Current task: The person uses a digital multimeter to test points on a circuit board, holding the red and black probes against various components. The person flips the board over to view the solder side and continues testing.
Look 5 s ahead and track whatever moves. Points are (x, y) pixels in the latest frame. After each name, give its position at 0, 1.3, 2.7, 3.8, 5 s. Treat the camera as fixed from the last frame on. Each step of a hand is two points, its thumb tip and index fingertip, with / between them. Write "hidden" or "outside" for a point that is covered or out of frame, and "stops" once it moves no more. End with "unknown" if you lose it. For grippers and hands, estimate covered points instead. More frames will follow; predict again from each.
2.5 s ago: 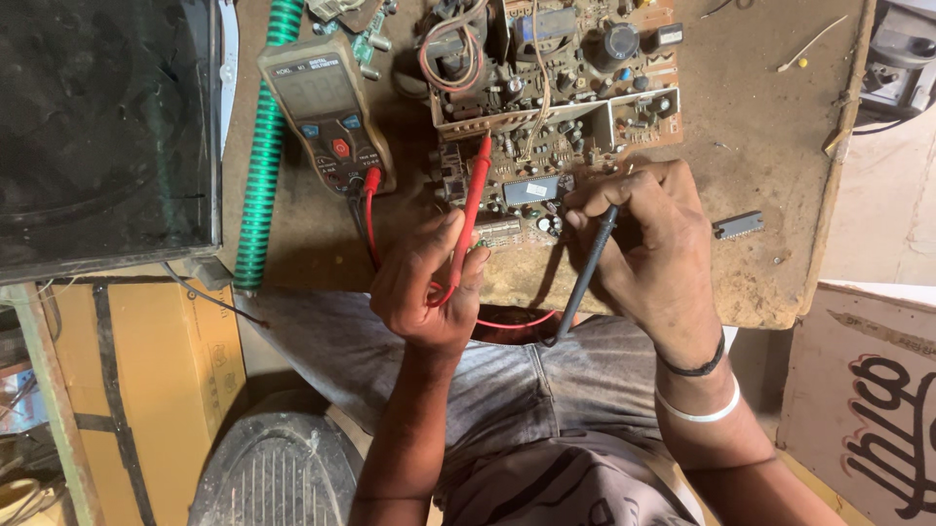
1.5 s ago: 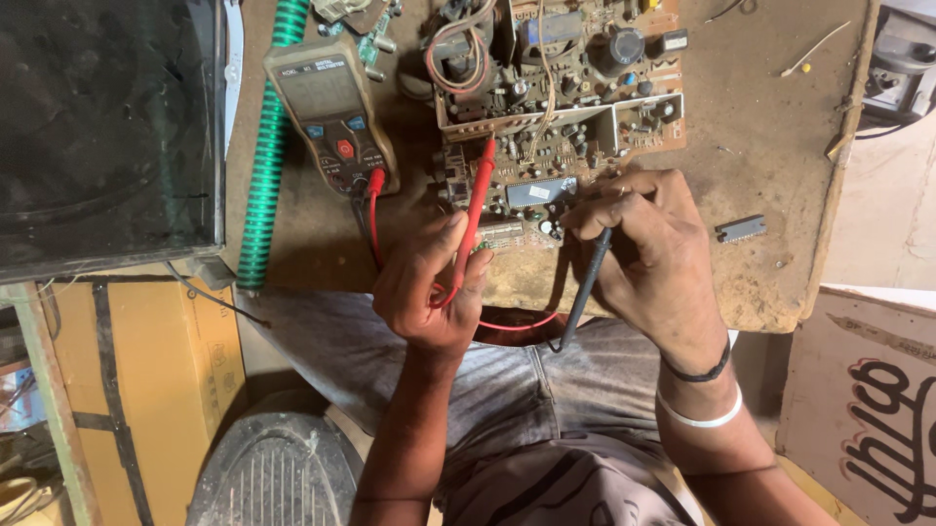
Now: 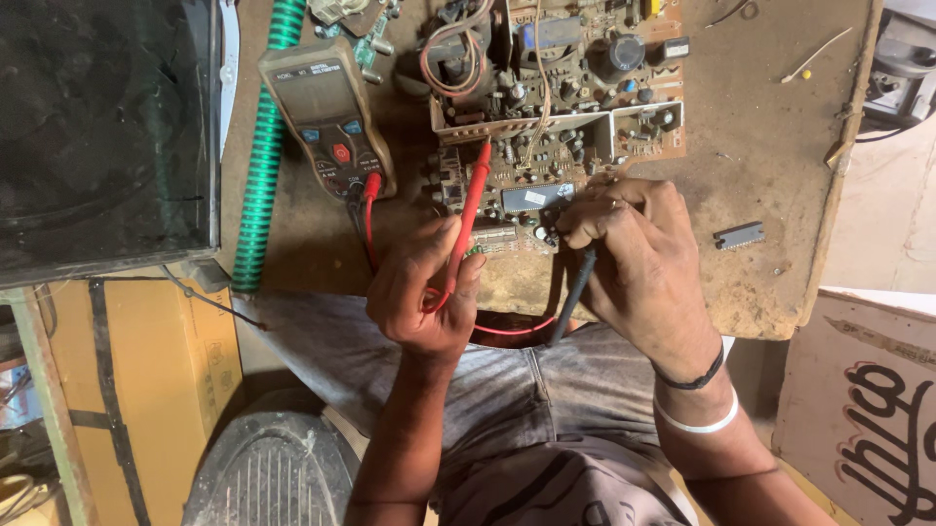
black multimeter probe: (579, 283) (598, 307) (595, 300) (782, 340) (740, 304)
right hand: (579, 240)/(583, 231) (541, 250)/(601, 253) (542, 242)/(604, 251) (825, 325)/(662, 259) (710, 243)/(708, 209)

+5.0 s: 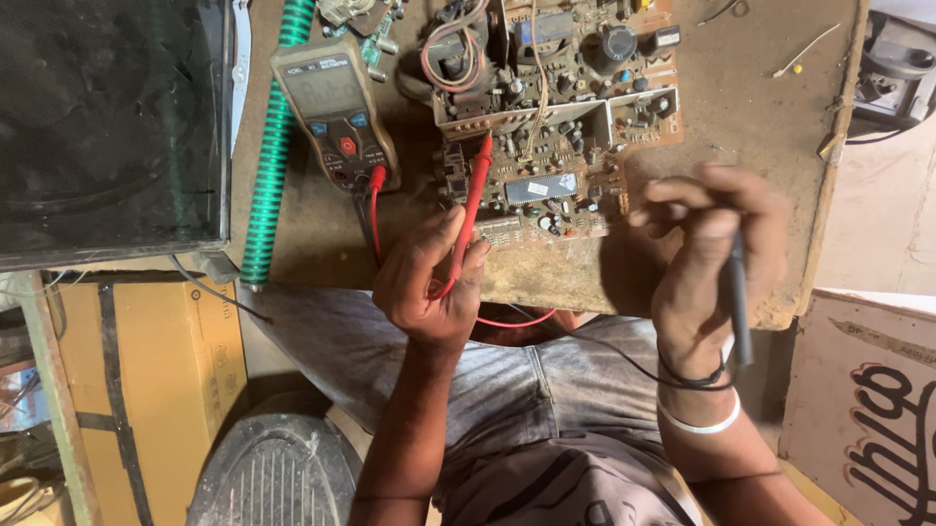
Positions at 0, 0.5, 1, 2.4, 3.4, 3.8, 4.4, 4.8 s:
black multimeter probe: (739, 285) (636, 258) (611, 245) (622, 242) (611, 242) (617, 240) (608, 239) (607, 241)
right hand: (708, 225)/(706, 194) (565, 225)/(611, 200) (542, 230)/(597, 190) (572, 219)/(604, 192) (558, 235)/(594, 196) (579, 212)/(605, 190) (554, 224)/(596, 194) (560, 226)/(594, 201)

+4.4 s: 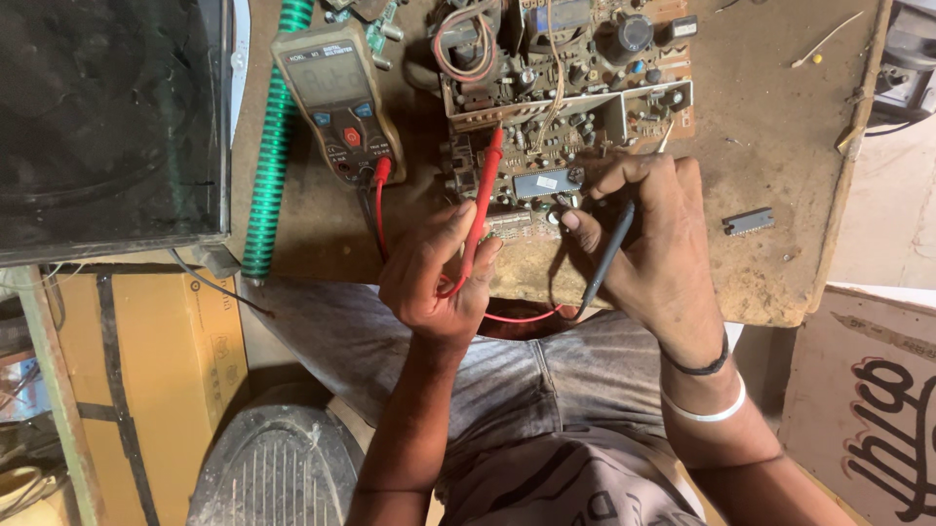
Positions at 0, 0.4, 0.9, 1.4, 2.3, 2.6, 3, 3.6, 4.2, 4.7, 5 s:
black multimeter probe: (619, 235) (617, 237) (615, 235) (614, 230) (616, 230) (631, 241) (606, 251) (605, 249) (615, 262) stops
right hand: (563, 220)/(608, 189) (569, 221)/(604, 196) (563, 214)/(608, 193) (571, 206)/(603, 194) (583, 205)/(606, 190) (612, 208)/(618, 199) (587, 222)/(592, 218) (593, 221)/(594, 210) (597, 226)/(603, 222) (570, 223)/(609, 235) (584, 212)/(606, 218)

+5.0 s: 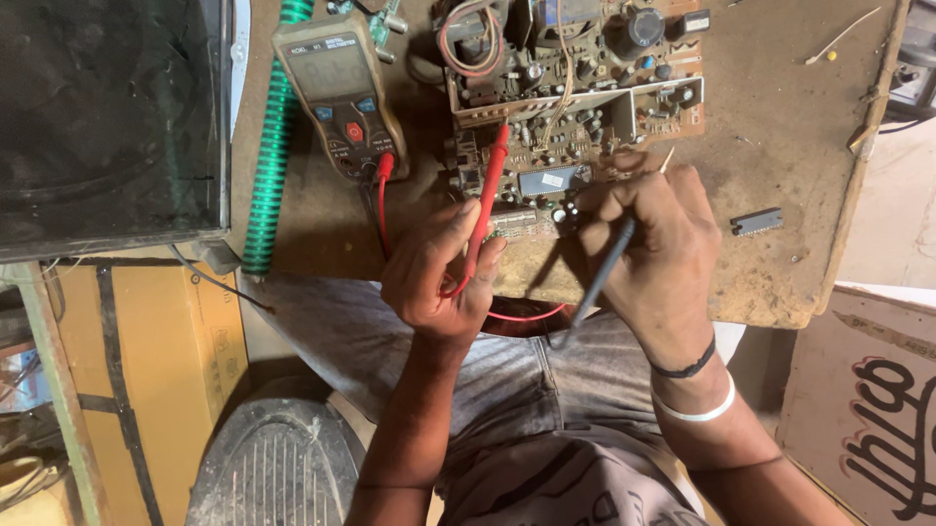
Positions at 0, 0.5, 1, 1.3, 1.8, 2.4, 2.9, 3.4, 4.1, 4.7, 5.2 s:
black multimeter probe: (613, 256) (728, 287) (662, 272) (626, 210) (614, 209) (615, 222) (613, 209) (638, 210) (636, 204) (661, 212) (622, 225)
right hand: (588, 209)/(611, 216) (702, 234)/(666, 199) (598, 223)/(628, 221) (612, 214)/(616, 171) (602, 218)/(602, 165) (593, 222)/(603, 190) (591, 214)/(602, 179) (625, 206)/(628, 177) (619, 200)/(635, 167) (643, 203)/(633, 192) (594, 221)/(593, 194)

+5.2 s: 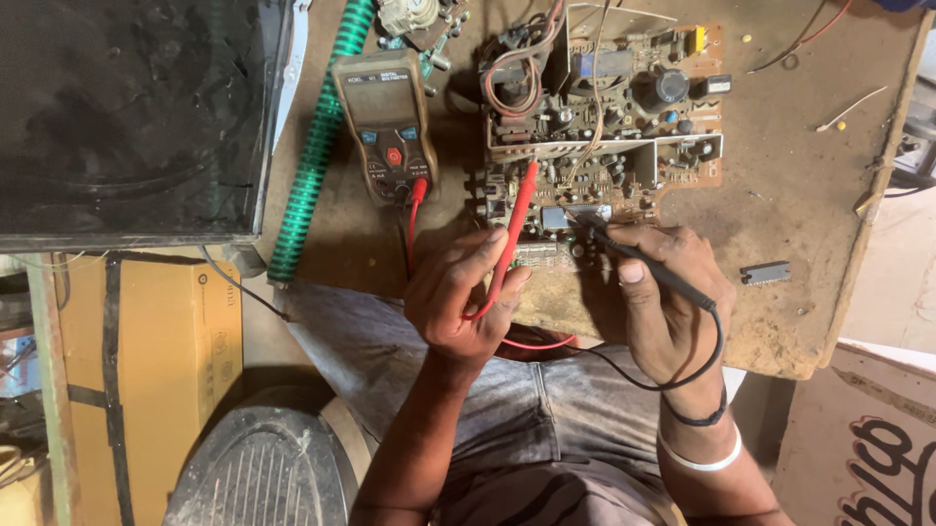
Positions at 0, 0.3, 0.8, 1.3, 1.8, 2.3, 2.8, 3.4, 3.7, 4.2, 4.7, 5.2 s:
black multimeter probe: (648, 264) (643, 262) (624, 262) (611, 267) (611, 262) (610, 264) (635, 273) (714, 272) (686, 257) (669, 255) (667, 254) (703, 264)
right hand: (622, 258)/(621, 232) (616, 255)/(616, 230) (596, 265)/(601, 227) (586, 271)/(586, 231) (589, 263)/(587, 231) (585, 270)/(588, 228) (607, 271)/(614, 243) (694, 255)/(681, 246) (661, 245)/(659, 230) (642, 242)/(646, 227) (640, 241)/(643, 226) (689, 245)/(673, 240)

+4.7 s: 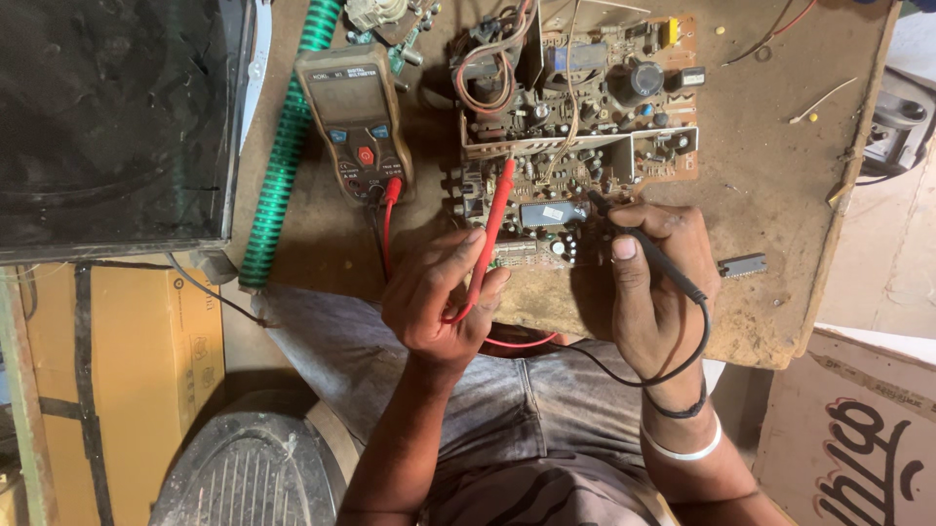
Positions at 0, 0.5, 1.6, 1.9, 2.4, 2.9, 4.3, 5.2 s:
black multimeter probe: (648, 247) (684, 255) (700, 252) (692, 253) (664, 253) (679, 257) (699, 254) (692, 252)
right hand: (620, 234)/(624, 219) (669, 238)/(653, 232) (692, 233)/(669, 236) (680, 236)/(660, 237) (643, 236)/(638, 229) (660, 233)/(652, 227) (684, 231)/(667, 241) (679, 232)/(665, 237)

